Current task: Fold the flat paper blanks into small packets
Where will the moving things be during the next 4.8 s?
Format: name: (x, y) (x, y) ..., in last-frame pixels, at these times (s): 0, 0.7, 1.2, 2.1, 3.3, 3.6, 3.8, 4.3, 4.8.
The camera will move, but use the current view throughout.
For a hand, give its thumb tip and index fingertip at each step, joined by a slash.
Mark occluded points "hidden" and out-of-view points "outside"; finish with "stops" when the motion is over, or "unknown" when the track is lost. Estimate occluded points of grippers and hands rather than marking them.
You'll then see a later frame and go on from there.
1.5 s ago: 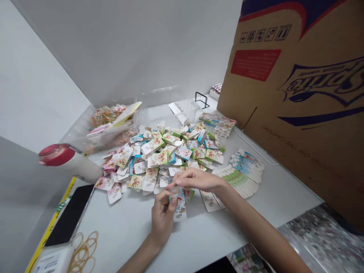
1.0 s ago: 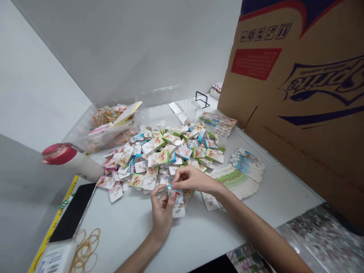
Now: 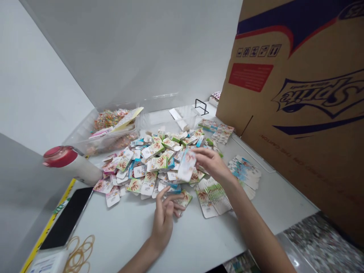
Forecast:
blue and white paper packet: (187, 165) (182, 158) stops
blue and white paper packet: hidden (239, 171) (203, 157) (172, 204) (166, 203) (169, 202) (171, 198) (172, 203) (172, 202)
left hand: (169, 200)/(167, 189) (171, 196)/(168, 189) (177, 201)/(170, 190) (162, 195)/(176, 195) (171, 202)/(177, 188) (174, 197)/(174, 201) (173, 197)/(168, 189) (172, 201)/(171, 193) (172, 199)/(166, 189)
right hand: (193, 158)/(188, 153) (239, 163)/(239, 152) (210, 150)/(208, 147) (167, 196)/(161, 188) (167, 195)/(168, 191) (171, 183)/(173, 190) (173, 180)/(171, 186) (173, 192)/(171, 189) (170, 192)/(172, 189)

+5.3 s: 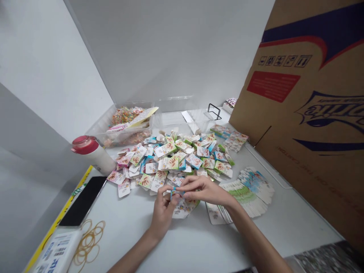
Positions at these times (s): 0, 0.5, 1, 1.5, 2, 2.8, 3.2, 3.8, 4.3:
blue and white paper packet: (180, 202) (194, 153) (202, 152) stops
blue and white paper packet: hidden hidden hidden (248, 181) (225, 163) (176, 193) (179, 205) (183, 202) (182, 205)
left hand: (176, 195)/(170, 191) (172, 192)/(172, 185) (174, 194)/(175, 187) (178, 199)/(178, 191) (186, 204)/(186, 197) (175, 192)/(179, 182) (182, 197)/(183, 194) (184, 202)/(177, 186) (183, 201)/(177, 193)
right hand: (184, 197)/(177, 192) (205, 158)/(203, 147) (211, 156)/(209, 148) (247, 173)/(247, 162) (229, 157)/(228, 153) (179, 193)/(174, 181) (180, 191)/(180, 190) (185, 194)/(180, 179) (184, 193)/(182, 190)

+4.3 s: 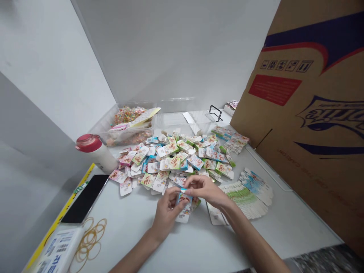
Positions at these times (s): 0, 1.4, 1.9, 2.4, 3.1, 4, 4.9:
blue and white paper packet: (184, 205) (201, 151) (202, 157) stops
blue and white paper packet: hidden hidden (250, 184) (243, 151) (185, 200) (181, 198) (184, 205)
left hand: (185, 201)/(179, 193) (177, 194)/(176, 186) (180, 196)/(179, 189) (183, 199)/(182, 191) (187, 210)/(188, 190) (186, 198)/(188, 199) (184, 202)/(183, 197)
right hand: (186, 192)/(184, 190) (209, 163)/(205, 151) (246, 174)/(247, 165) (243, 158)/(244, 151) (183, 200)/(175, 191) (187, 187)/(188, 194) (188, 194)/(186, 193)

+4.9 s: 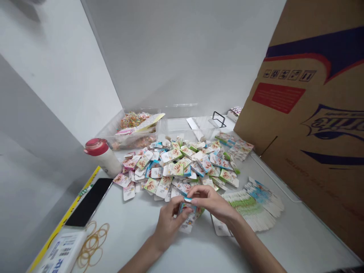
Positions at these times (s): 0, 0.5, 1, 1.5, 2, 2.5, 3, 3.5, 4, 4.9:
blue and white paper packet: (187, 213) (186, 213) (190, 190) (218, 160) (218, 160) (218, 160) (214, 209) (205, 188) hidden hidden
blue and white paper packet: hidden hidden hidden hidden hidden hidden hidden hidden (249, 180) (168, 191)
green and white paper packet: (194, 214) (194, 214) (194, 214) (194, 214) (194, 214) (194, 214) (197, 213) (193, 199) (197, 202) hidden
left hand: (188, 210)/(186, 204) (185, 207)/(181, 200) (173, 196)/(170, 189) (178, 198)/(176, 191) (182, 200)/(181, 194) (183, 201)/(182, 196) (195, 220)/(200, 214) (189, 214)/(198, 206) (194, 219)/(200, 213) (167, 190)/(167, 182)
right hand: (191, 202)/(189, 200) (191, 203)/(190, 205) (199, 187)/(194, 178) (228, 168)/(224, 156) (253, 185)/(251, 175) (245, 168)/(244, 163) (214, 210)/(206, 174) (201, 190)/(200, 167) (247, 179)/(246, 170) (171, 218)/(165, 186)

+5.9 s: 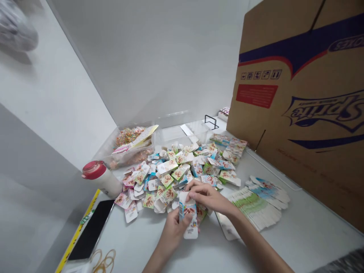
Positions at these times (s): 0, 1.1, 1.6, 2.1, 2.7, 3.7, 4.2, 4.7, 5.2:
blue and white paper packet: (188, 215) (190, 218) (185, 217) (190, 212) (187, 202) hidden hidden hidden hidden
blue and white paper packet: hidden hidden hidden hidden (246, 164) (186, 219) (186, 213) (189, 219) (189, 218)
left hand: (191, 212)/(193, 214) (189, 211)/(180, 200) (184, 206)/(177, 202) (189, 212)/(190, 201) (186, 211)/(186, 196) (191, 215)/(192, 221) (190, 213)/(192, 212) (191, 216)/(188, 208) (190, 216)/(181, 203)
right hand: (189, 197)/(188, 204) (188, 203)/(188, 201) (190, 202)/(182, 203) (250, 172)/(249, 163) (241, 164)/(239, 161) (184, 204)/(187, 205) (191, 200)/(191, 195) (194, 204)/(189, 202) (189, 206)/(191, 203)

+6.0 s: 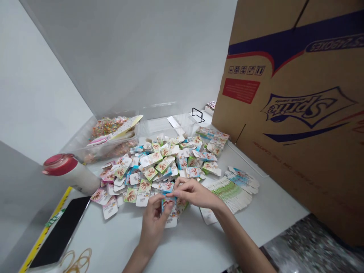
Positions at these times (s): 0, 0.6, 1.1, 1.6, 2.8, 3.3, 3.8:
blue and white paper packet: (169, 209) (167, 198) (163, 196) hidden hidden hidden hidden
blue and white paper packet: hidden hidden (230, 152) (155, 202) (170, 204) (170, 208) (168, 207)
left hand: (169, 203)/(163, 197) (167, 198)/(163, 182) (165, 200)/(158, 183) (168, 214)/(166, 199) (172, 207)/(163, 190) (169, 206)/(168, 200) (167, 204)/(165, 196)
right hand: (173, 195)/(168, 199) (233, 171)/(234, 162) (230, 153)/(229, 147) (160, 227)/(150, 215) (174, 196)/(170, 186) (175, 191)/(169, 197) (171, 198)/(173, 201)

